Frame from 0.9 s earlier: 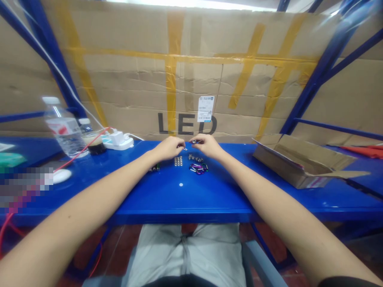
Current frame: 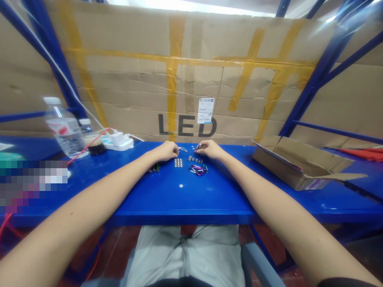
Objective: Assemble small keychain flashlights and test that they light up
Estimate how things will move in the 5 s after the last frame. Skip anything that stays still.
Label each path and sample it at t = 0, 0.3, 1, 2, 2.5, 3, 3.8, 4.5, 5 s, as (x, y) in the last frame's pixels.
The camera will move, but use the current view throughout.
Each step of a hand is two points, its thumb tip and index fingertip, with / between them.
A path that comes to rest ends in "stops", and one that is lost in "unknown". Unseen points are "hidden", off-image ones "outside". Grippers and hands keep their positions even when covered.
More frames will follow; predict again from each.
left hand: (176, 155)/(177, 157) (173, 155)/(175, 158) (190, 148)/(195, 146) (189, 158)/(189, 159) (187, 148)/(187, 149) (186, 147)/(186, 148) (188, 145)/(189, 147) stops
right hand: (196, 152)/(197, 151) (195, 153)/(195, 151) (193, 153)/(189, 152) (194, 154)/(195, 150) (193, 153)/(192, 152) (191, 151)/(186, 149) (192, 147)/(194, 148) stops

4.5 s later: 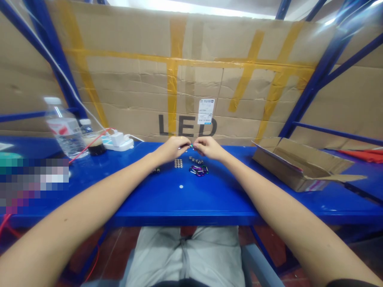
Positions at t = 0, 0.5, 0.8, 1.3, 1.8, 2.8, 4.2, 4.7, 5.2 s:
right hand: (192, 145)/(195, 149) (191, 146)/(195, 150) (192, 150)/(195, 144) (191, 143)/(195, 147) (192, 142)/(194, 144) (191, 143)/(197, 146) (191, 141)/(197, 145) (189, 139)/(194, 143) (191, 140)/(197, 138)

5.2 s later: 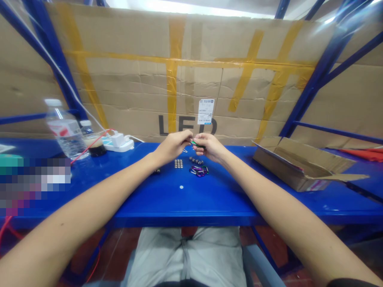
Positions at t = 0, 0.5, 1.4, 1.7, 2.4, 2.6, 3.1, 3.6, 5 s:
green keychain flashlight body: (196, 144) (195, 142) (192, 136) (193, 135) (192, 138) (192, 141) (193, 141) stops
left hand: (190, 142)/(192, 141) (189, 138)/(193, 133) (192, 139)/(194, 138) (192, 138)/(194, 138) (190, 137)/(191, 143) (190, 140)/(192, 143) (191, 141)/(192, 145) stops
right hand: (191, 140)/(197, 139) (191, 136)/(193, 137) (193, 133)/(193, 136) (195, 136)/(193, 136) (196, 140)/(195, 142) (196, 141)/(195, 144) (193, 142)/(199, 144) (193, 143)/(199, 143) (194, 146)/(199, 146)

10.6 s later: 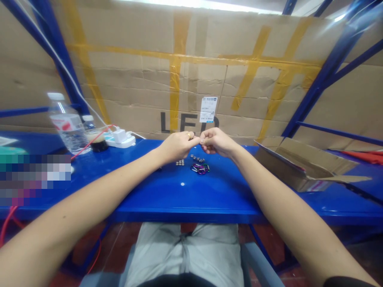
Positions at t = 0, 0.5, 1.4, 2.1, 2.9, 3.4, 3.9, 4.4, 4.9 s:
left hand: (189, 143)/(194, 145) (193, 142)/(193, 144) (194, 139)/(194, 141) (196, 140)/(195, 139) (192, 142)/(193, 145) (192, 143)/(194, 146) (195, 141)/(194, 142) (199, 135)/(194, 145) (193, 135)/(190, 145)

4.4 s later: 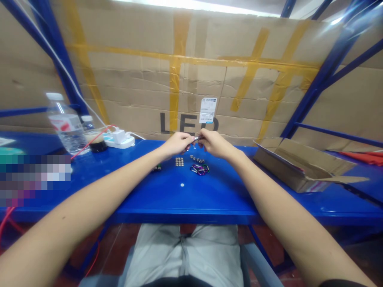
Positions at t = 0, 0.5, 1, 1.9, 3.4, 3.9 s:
left hand: (198, 136)/(194, 146) (192, 136)/(189, 146) (192, 139)/(190, 147) (193, 145)/(193, 147) stops
right hand: (200, 141)/(200, 141) (204, 142)/(200, 146) (199, 143)/(204, 149) (197, 145)/(202, 148) stops

